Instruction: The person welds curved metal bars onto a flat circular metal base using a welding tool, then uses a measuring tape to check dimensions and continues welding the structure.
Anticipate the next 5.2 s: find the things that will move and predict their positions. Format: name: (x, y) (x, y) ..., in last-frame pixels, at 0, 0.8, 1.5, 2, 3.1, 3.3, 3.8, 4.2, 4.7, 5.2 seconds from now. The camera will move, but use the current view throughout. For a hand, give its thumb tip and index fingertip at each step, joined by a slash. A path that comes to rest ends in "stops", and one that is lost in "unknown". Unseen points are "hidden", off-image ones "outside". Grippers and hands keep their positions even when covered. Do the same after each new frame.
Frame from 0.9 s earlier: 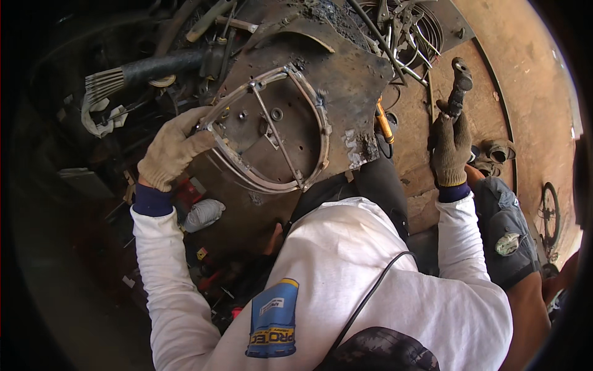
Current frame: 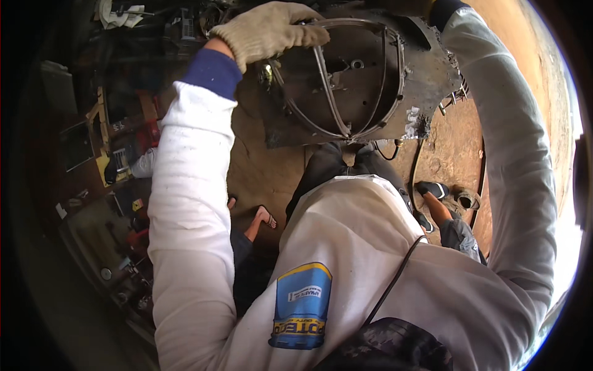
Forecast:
oval frame of curved metal bars: (335, 79) (337, 77) (337, 72) (346, 70) (339, 77) (335, 75) (335, 75) (334, 74) stops
left hand: (320, 33)/(319, 29) (331, 30)/(330, 27) (340, 37)/(329, 17) (335, 28)/(337, 23) (317, 28)/(308, 16) (258, 43)/(256, 34) (292, 91)/(297, 84) (288, 89)/(294, 79) (289, 92)/(300, 80) (292, 92)/(304, 79)
right hand: (363, 0)/outside (365, 2)/outside (441, 152)/(444, 146) (406, 176)/(411, 176) (426, 106)/(426, 94) (398, 95)/(399, 88) (379, 101)/(378, 93) (376, 110)/(372, 93) (377, 93)/(374, 95) (382, 86)/(383, 77)

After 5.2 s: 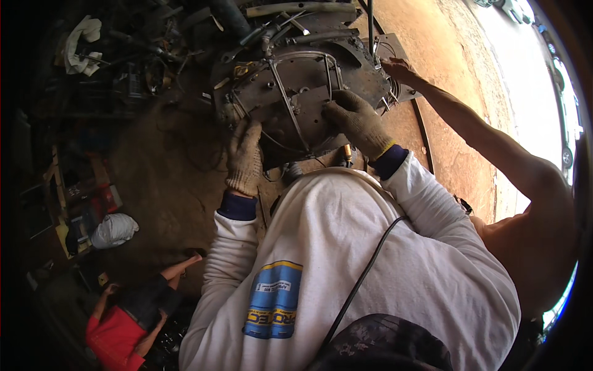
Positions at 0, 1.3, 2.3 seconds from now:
left hand: (255, 124)/(262, 112) (245, 103)/(252, 113) (242, 102)/(251, 104)
right hand: (328, 105)/(326, 100) (340, 85)/(339, 88) (328, 80)/(328, 86)

